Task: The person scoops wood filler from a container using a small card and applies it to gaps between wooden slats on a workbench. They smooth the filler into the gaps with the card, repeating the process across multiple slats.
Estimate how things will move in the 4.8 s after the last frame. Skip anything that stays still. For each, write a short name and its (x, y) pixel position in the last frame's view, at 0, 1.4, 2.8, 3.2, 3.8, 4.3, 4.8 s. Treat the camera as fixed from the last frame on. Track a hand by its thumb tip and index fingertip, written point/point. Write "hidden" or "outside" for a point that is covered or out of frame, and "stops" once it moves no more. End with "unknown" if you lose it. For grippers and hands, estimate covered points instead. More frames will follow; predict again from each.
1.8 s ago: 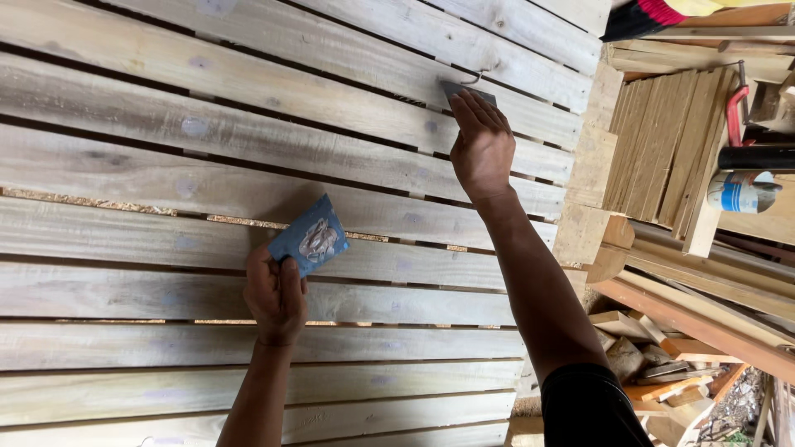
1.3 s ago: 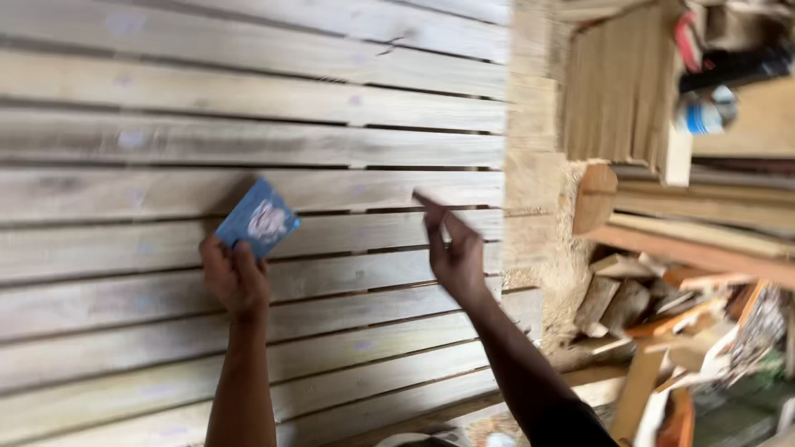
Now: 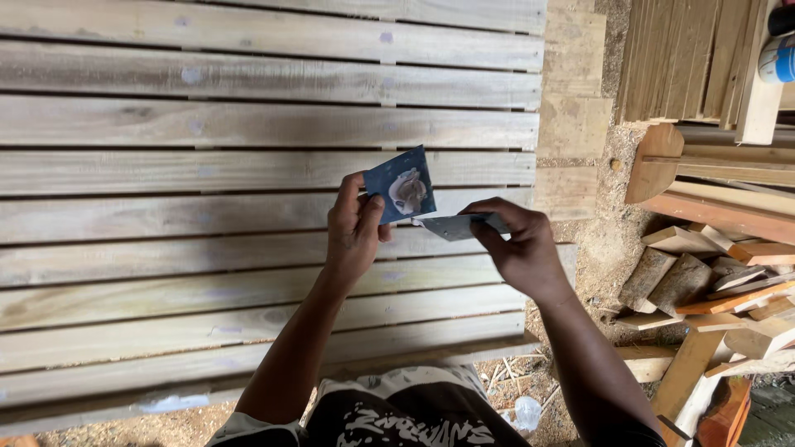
blue card with a blob of wood filler: (401, 187) (329, 61) (326, 57) stops
dark scraper card: (460, 226) outside outside outside outside outside outside
left hand: (378, 197)/(379, 185) (306, 73)/(307, 59) stops
right hand: (474, 227)/(465, 214) outside outside outside outside outside outside

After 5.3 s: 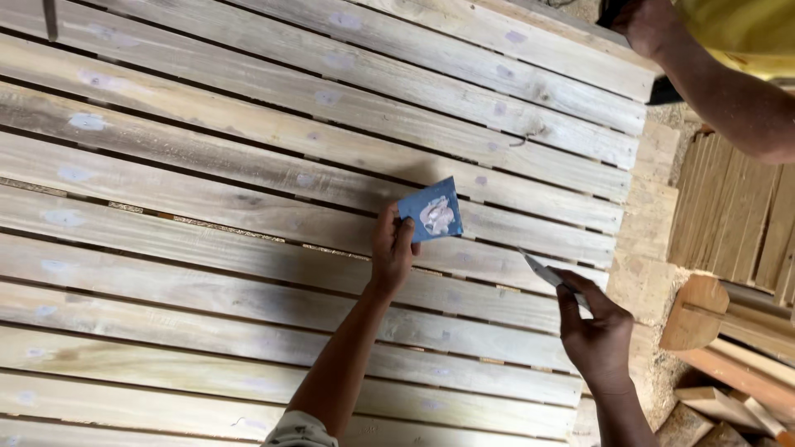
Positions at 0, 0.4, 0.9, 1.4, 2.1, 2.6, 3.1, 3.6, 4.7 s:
blue card with a blob of wood filler: (431, 211) (456, 267) (490, 292) (539, 359) (552, 397) (547, 426) (533, 441) outside outside
dark scraper card: (550, 277) (523, 310) (544, 329) (573, 410) outside outside outside outside outside
left hand: (410, 220)/(414, 209) (433, 273)/(435, 263) (464, 291)/(469, 280) (517, 359)/(524, 345) (534, 394)/(538, 386) (528, 426)/(534, 418) (515, 441)/(520, 430) outside outside
right hand: (561, 288)/(560, 270) (545, 327)/(537, 310) (570, 358)/(557, 335) (591, 445)/(576, 416) outside outside outside outside outside

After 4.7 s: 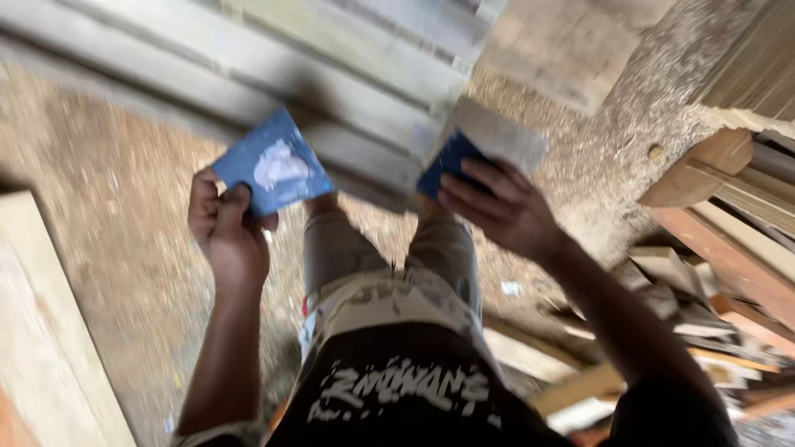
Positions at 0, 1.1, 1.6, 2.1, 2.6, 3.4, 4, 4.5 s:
blue card with a blob of wood filler: (273, 164) (278, 293) (287, 291) (304, 273) (322, 117) (325, 118) (319, 114) (323, 123)
dark scraper card: (451, 166) (417, 180) (422, 177) (485, 141) (470, 105) (476, 81) (511, 41) (501, 54)
left hand: (241, 191)/(237, 170) (265, 326)/(254, 318) (274, 324)/(263, 317) (287, 299)/(276, 287) (297, 142)/(289, 126) (308, 149)/(300, 135) stops
right hand: (456, 212)/(440, 199) (433, 210)/(412, 203) (430, 192)/(416, 182) (513, 156)/(489, 138) (467, 135)/(452, 111) (493, 116)/(467, 94) (524, 75)/(501, 49) (502, 79)/(486, 56)

